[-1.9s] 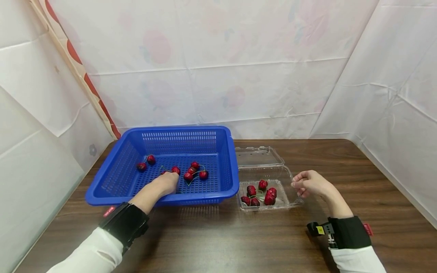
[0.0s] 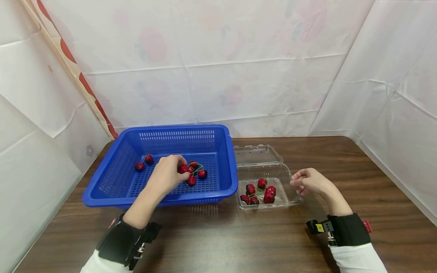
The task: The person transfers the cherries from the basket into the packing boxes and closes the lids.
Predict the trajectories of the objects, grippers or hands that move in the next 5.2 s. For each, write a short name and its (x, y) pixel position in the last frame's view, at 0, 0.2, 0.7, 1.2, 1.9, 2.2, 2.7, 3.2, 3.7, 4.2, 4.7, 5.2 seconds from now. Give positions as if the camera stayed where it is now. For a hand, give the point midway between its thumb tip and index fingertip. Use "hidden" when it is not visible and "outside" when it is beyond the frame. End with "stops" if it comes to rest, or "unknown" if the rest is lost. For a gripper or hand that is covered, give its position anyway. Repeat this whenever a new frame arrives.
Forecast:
pair of red cherries: (188, 174) (192, 173) (205, 171) (220, 172) (242, 176) (249, 177) (261, 179) (270, 186) (271, 190) stops
left hand: (181, 171) (185, 169) (199, 167) (214, 169) (237, 172) (245, 175) (258, 180) (265, 187) (264, 191) (263, 192) (262, 197) (263, 198)

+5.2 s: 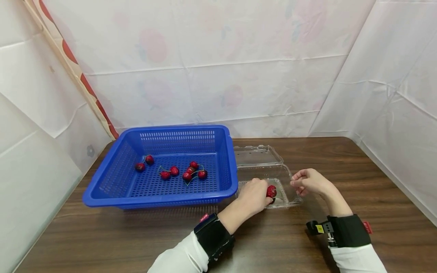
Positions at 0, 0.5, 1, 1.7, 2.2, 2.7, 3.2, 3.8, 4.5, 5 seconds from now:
pair of dark red cherries: (199, 170) (199, 170) (199, 170) (199, 170) (199, 170) (199, 170) (199, 170) (199, 170) (203, 179) (207, 181)
left hand: (263, 199) (262, 191) (250, 173) (215, 165) (193, 164) (185, 170) (186, 176) (184, 178) (185, 177) (190, 184)

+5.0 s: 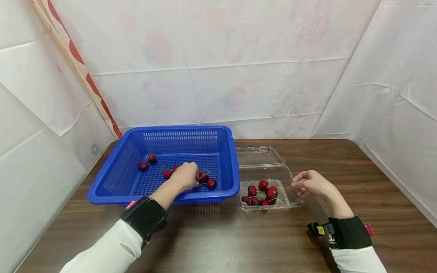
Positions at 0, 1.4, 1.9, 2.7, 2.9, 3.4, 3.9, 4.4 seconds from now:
pair of red cherries: (199, 174) (224, 173) (242, 178) (261, 186) stops
left hand: (192, 184) (218, 182) (238, 187) (256, 194) (257, 198) (255, 197) (252, 195) (252, 194)

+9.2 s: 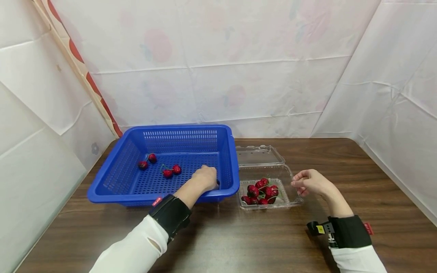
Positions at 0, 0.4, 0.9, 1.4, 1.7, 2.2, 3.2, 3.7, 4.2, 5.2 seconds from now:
pair of dark red cherries: (216, 182) (217, 176) (218, 168) (225, 164) (232, 162) (247, 164) (274, 171) (279, 175) (284, 181) (284, 188)
left hand: (209, 182) (210, 178) (214, 170) (223, 166) (230, 166) (247, 169) (274, 177) (280, 180) (282, 185) (279, 192)

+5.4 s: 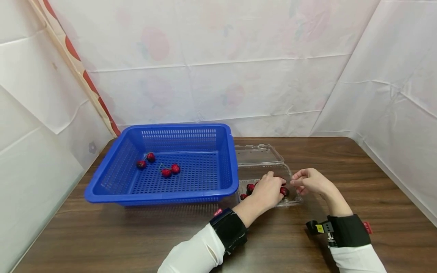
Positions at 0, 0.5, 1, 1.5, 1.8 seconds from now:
left hand: (280, 190) (276, 181) (264, 170) (239, 161) (223, 156)

